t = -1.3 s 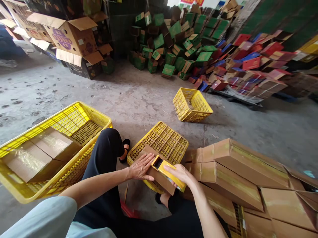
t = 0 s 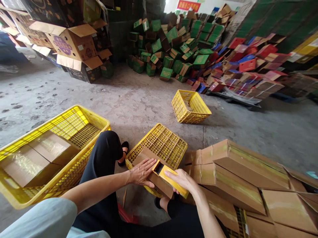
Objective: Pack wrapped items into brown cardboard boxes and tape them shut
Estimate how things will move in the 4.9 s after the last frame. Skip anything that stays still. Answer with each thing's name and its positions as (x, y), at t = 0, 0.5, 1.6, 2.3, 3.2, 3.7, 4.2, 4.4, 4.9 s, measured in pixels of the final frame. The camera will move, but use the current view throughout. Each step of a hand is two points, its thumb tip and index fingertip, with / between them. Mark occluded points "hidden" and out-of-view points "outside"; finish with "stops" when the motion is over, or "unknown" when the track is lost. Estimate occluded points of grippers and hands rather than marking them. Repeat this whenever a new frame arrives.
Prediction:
yellow tape dispenser: (170, 178) (176, 181) (185, 190) (185, 195) (173, 185) (173, 184) (179, 190) stops
small brown cardboard box: (154, 175) (155, 173) (157, 173) (158, 176) (150, 163) (149, 163) (149, 163) (149, 165) (150, 166)
left hand: (153, 188)/(158, 163) (153, 188)/(158, 164) (154, 191)/(162, 168) (158, 197)/(167, 175) (151, 176)/(159, 163) (153, 186)/(161, 166) (153, 186)/(160, 166) (155, 191)/(162, 169) (155, 195)/(163, 174)
right hand: (165, 170)/(170, 181) (170, 173)/(174, 185) (177, 182)/(182, 192) (180, 189)/(185, 196) (171, 177)/(170, 186) (172, 177)/(171, 187) (176, 184)/(177, 194) (176, 185)/(177, 195) (177, 187)/(180, 195)

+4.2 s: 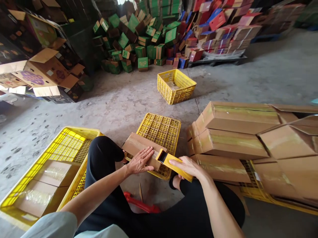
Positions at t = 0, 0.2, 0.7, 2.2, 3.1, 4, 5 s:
yellow tape dispenser: (175, 165) (175, 166) (177, 165) (184, 170) (187, 172) (176, 171) (178, 172)
small brown cardboard box: (143, 152) (144, 153) (144, 154) (148, 155) (151, 155) (142, 150) (142, 152)
left hand: (153, 170)/(154, 150) (156, 174)/(156, 152) (157, 177)/(159, 156) (162, 182)/(165, 159) (136, 141)/(133, 142) (159, 179)/(160, 157) (148, 156)/(146, 141)
right hand: (170, 160)/(175, 169) (171, 161)/(175, 169) (172, 162)/(178, 168) (180, 168)/(185, 172) (180, 166)/(187, 174) (172, 167)/(177, 174) (173, 169)/(178, 176)

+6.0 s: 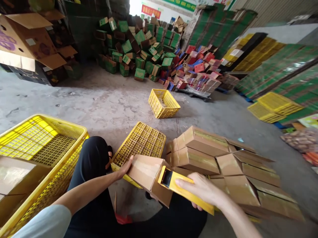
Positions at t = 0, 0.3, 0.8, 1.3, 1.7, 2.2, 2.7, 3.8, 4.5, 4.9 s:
yellow tape dispenser: (185, 188) (165, 174) (165, 173) (168, 176) (164, 174) (163, 175) (172, 184) (175, 190) (178, 192) (173, 193)
small brown cardboard box: (150, 177) (142, 170) (142, 172) (145, 171) (140, 168) (141, 167) (144, 165) (147, 165) stops
left hand: (133, 156)/(139, 157) (132, 150)/(138, 148) (136, 178)/(148, 158) (139, 171)/(149, 161) (138, 168)/(146, 158) (137, 178)/(148, 157) (137, 177)/(148, 159) (144, 186)/(158, 166) (146, 191)/(159, 167) (148, 191)/(160, 167)
right hand: (175, 180)/(187, 191) (160, 163)/(167, 178) (159, 163)/(165, 177) (163, 168)/(167, 178) (159, 167)/(165, 175) (160, 168)/(164, 176) (168, 174)/(171, 183) (172, 181)/(174, 189) (177, 185)/(176, 192) (174, 188)/(173, 193)

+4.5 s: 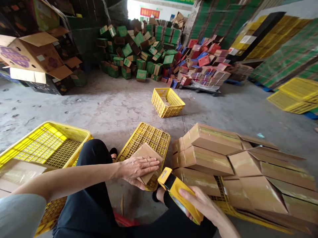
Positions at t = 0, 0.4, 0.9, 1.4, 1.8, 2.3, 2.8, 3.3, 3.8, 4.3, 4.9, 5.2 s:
yellow tape dispenser: (180, 194) (175, 195) (166, 189) (148, 164) (142, 157) (144, 157) (149, 162) (154, 168) (155, 169) (159, 173) stops
small brown cardboard box: (145, 164) (146, 166) (142, 169) (144, 171) (142, 170) (146, 170) (146, 171) (148, 175) stops
left hand: (145, 193)/(159, 167) (147, 193)/(159, 167) (134, 147)/(139, 148) (127, 146)/(136, 148) (127, 148)/(133, 145) (133, 163)/(134, 147) (134, 166)/(136, 149) (136, 172)/(139, 151) (138, 177)/(143, 155) (137, 178)/(144, 157) (138, 181)/(143, 157) (140, 182)/(147, 158)
right hand: (179, 187)/(179, 194) (175, 189)/(176, 195) (164, 183)/(166, 189) (144, 157)/(147, 166) (137, 149)/(140, 157) (138, 151)/(143, 159) (144, 155)/(148, 164) (150, 160)/(153, 169) (151, 162)/(155, 172) (154, 165)/(158, 176) stops

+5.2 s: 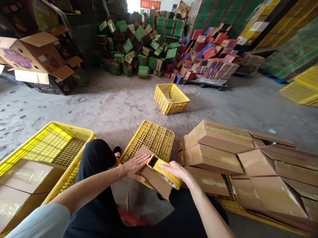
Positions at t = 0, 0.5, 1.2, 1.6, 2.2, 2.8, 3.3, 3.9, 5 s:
yellow tape dispenser: (164, 171) (168, 175) (176, 182) (175, 180) (174, 180) (181, 189) (176, 182) (174, 184) (183, 200)
small brown cardboard box: (154, 174) (154, 174) (154, 173) (152, 167) (152, 167) (153, 169) (151, 160) (151, 160) (154, 161)
left hand: (144, 182)/(151, 158) (145, 184)/(152, 160) (147, 183)/(155, 163) (145, 176)/(154, 159) (151, 182)/(159, 161) (154, 191)/(164, 168) (152, 178)/(161, 164) (153, 180)/(161, 162) (157, 190)/(167, 171)
right hand: (159, 164)/(163, 174) (163, 167)/(168, 180) (169, 173)/(174, 185) (170, 171)/(173, 183) (170, 170)/(175, 184) (175, 179)/(179, 191) (172, 172)/(174, 186) (172, 175)/(174, 188) (181, 190)/(180, 201)

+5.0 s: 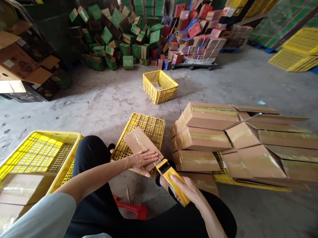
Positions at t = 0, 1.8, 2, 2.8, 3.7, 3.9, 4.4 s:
yellow tape dispenser: (173, 181) (163, 186) (161, 185) (159, 173) (143, 154) (146, 154) (147, 157)
small brown cardboard box: (144, 150) (145, 157) (144, 157) (148, 163) (132, 158) (132, 159) (129, 160)
left hand: (149, 177)/(158, 157) (132, 139)/(134, 140) (131, 139)/(134, 140) (131, 144)/(134, 144) (127, 157)/(133, 136) (128, 159)/(136, 138) (125, 165)/(132, 148)
right hand: (170, 173)/(171, 182) (161, 179)/(162, 181) (158, 180)/(158, 180) (153, 169)/(159, 173) (135, 149)/(139, 143) (140, 154)/(142, 149) (139, 156)/(142, 155)

